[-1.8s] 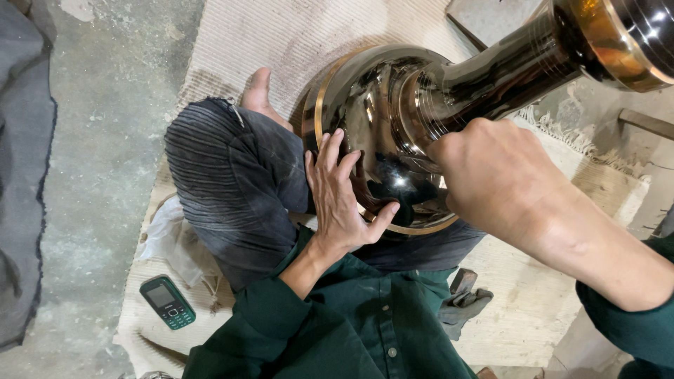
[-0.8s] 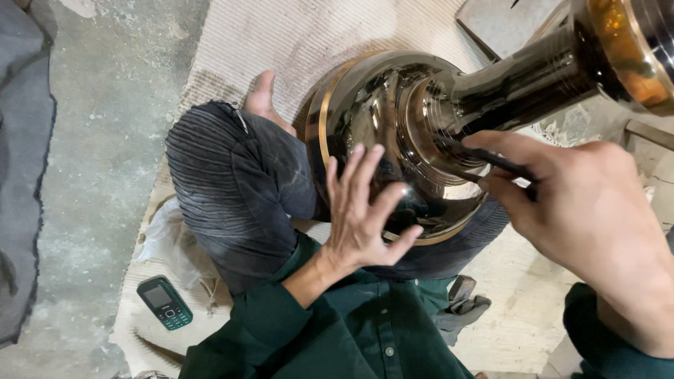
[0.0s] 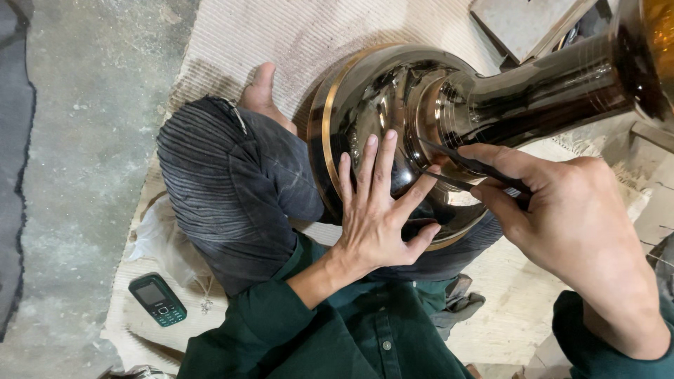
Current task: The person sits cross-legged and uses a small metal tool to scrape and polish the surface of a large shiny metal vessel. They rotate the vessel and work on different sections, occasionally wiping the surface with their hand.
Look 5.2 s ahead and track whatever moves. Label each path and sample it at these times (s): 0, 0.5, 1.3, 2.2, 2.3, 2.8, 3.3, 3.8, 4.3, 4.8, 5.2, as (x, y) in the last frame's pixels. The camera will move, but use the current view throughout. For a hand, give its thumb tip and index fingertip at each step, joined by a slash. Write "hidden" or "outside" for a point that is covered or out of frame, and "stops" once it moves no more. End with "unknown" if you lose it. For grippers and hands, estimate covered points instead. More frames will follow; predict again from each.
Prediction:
black metal divider compass: (479, 175) (478, 175) (458, 164) (453, 144) stops
right hand: (481, 188)/(471, 148) (478, 186)/(470, 147) (476, 153)/(426, 139) (482, 145)/(445, 110) (482, 146)/(451, 115) (475, 148)/(445, 111) (479, 148)/(453, 111) (486, 144)/(463, 119) (486, 148)/(472, 116) (473, 150)/(450, 118) (482, 139)/(455, 107)

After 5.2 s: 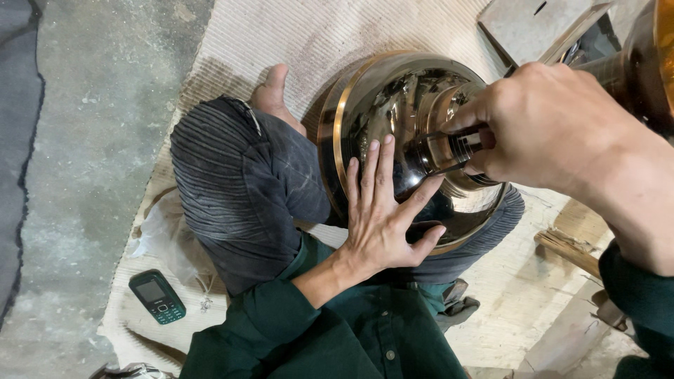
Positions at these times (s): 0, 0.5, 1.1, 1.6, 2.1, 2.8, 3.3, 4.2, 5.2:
large shiny dark metal vase with gold bands: (480, 116) (493, 126) (503, 119) (497, 129) (515, 121) (496, 124) (489, 123) (493, 121) (494, 116)
black metal divider compass: (458, 148) (457, 161) (505, 184) (552, 206) (536, 231) (514, 213) (508, 210) (489, 201) (473, 186)
left hand: (442, 228)/(441, 174) (441, 228)/(440, 178) (401, 219)/(384, 182) (521, 113)/(533, 22) (626, 133)/(648, 36) (458, 211)/(432, 131) (448, 200)/(416, 129) (456, 199)/(414, 127) (452, 200)/(397, 125)
right hand: (489, 147)/(464, 116) (476, 160)/(448, 132) (474, 133)/(469, 147) (534, 226)/(550, 179) (524, 253)/(538, 209) (503, 230)/(514, 186) (498, 224)/(504, 184) (502, 207)/(477, 173) (492, 164)/(445, 168)

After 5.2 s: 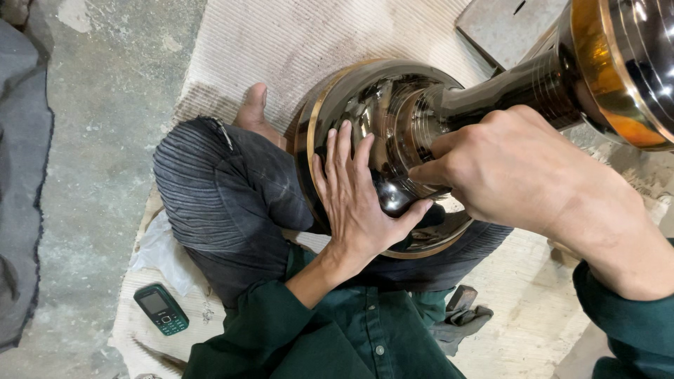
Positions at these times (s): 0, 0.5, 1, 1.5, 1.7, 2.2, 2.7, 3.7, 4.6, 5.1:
black metal divider compass: (440, 189) (438, 190) (438, 188) (440, 189) (440, 189) (446, 194) (446, 171) (446, 171) (429, 148) (425, 147)
left hand: (427, 203)/(363, 134) (426, 202)/(364, 134) (427, 200)/(364, 134) (427, 202)/(367, 133) (427, 202)/(366, 133) (426, 207)/(377, 164) (420, 216)/(414, 176) (421, 215)/(415, 178) (418, 215)/(411, 172) (416, 214)/(409, 172)
right hand: (455, 167)/(413, 173) (452, 173)/(406, 178) (450, 169)/(404, 175) (480, 174)/(438, 168) (481, 175)/(440, 164) (467, 189)/(432, 173) (449, 199)/(437, 153) (445, 186)/(438, 137) (443, 151)/(416, 123) (435, 156)/(413, 122)

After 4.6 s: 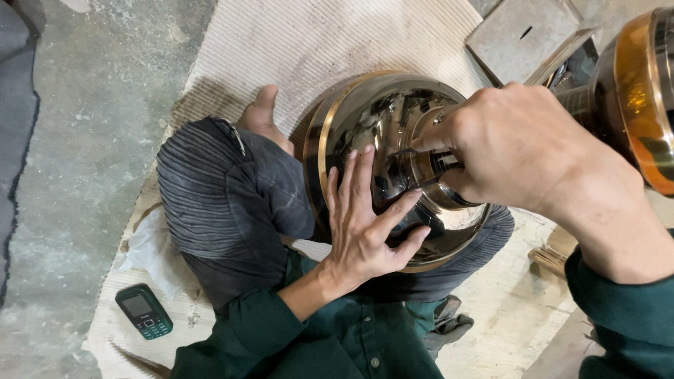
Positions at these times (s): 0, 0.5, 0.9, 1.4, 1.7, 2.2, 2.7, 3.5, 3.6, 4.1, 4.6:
large shiny dark metal vase with gold bands: (470, 135) (467, 134) (466, 135) (467, 135) (468, 137) (474, 140) (473, 158) (479, 156) (480, 153) (431, 141) (448, 148)
black metal divider compass: (442, 168) (439, 167) (437, 167) (439, 166) (440, 168) (426, 184) (456, 304) (554, 151) (562, 121) (462, 138) (483, 202)
left hand: (423, 232)/(421, 190) (421, 231)/(419, 189) (421, 230)/(419, 189) (419, 230)/(417, 190) (418, 229)/(418, 191) (402, 222)/(396, 208) (385, 224)/(384, 220) (392, 216)/(379, 201) (392, 221)/(372, 200) (379, 225)/(362, 181) (400, 187)/(410, 114)
right hand: (456, 172)/(430, 143) (449, 177)/(428, 141) (445, 176)/(433, 139) (456, 174)/(444, 143) (460, 174)/(461, 152) (459, 175)/(437, 165) (442, 303)/(474, 290) (518, 170)/(526, 166) (519, 148)/(525, 148) (454, 131)/(447, 127) (476, 208)/(475, 210)

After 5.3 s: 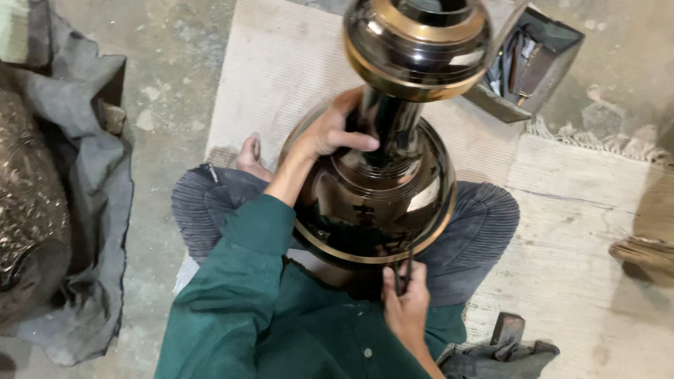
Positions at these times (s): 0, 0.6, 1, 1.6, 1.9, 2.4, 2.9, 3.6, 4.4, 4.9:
large shiny dark metal vase with gold bands: (384, 142) (363, 128) stops
black metal divider compass: (404, 268) (400, 261) (387, 177) (369, 138) (370, 136) (371, 135) (382, 147) (386, 151) (383, 152) (380, 151)
left hand: (374, 148)/(387, 85) (379, 254)/(380, 231) (369, 202)/(378, 192) (359, 174)/(363, 153) (359, 171)/(363, 152) (360, 170)/(365, 150) (359, 172)/(372, 156) (361, 175)/(375, 157) (359, 176)/(372, 159) (360, 177)/(370, 163)
right hand: (386, 270)/(397, 274) (383, 296)/(398, 249) (393, 215)/(391, 187) (383, 177)/(385, 153) (380, 176)/(382, 153) (382, 174)/(381, 151) (388, 185)/(389, 170) (387, 188)/(392, 179) (384, 189)/(389, 178) (384, 186)/(388, 174)

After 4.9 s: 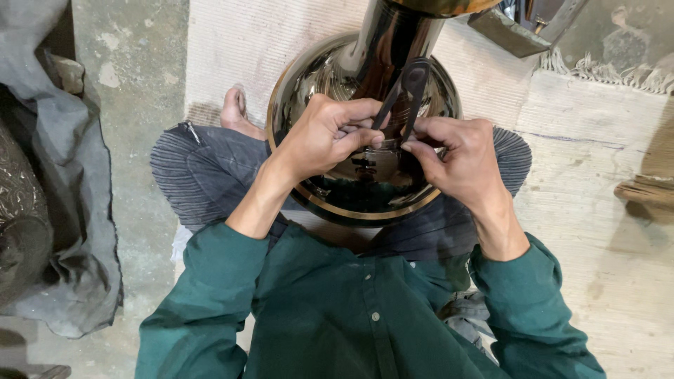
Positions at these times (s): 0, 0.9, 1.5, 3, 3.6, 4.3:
large shiny dark metal vase with gold bands: (385, 73) (392, 61) (390, 70) stops
black metal divider compass: (404, 100) (376, 96) (394, 86) (419, 95) (421, 98) (413, 96)
left hand: (380, 133)/(393, 115) (369, 135)/(372, 126) (380, 124)/(381, 116) (390, 132)/(402, 110) stops
right hand: (408, 142)/(414, 129) (365, 47)/outside (426, 116)/(425, 95) (418, 142)/(419, 126) (415, 144)/(423, 130) (414, 138)/(425, 124)

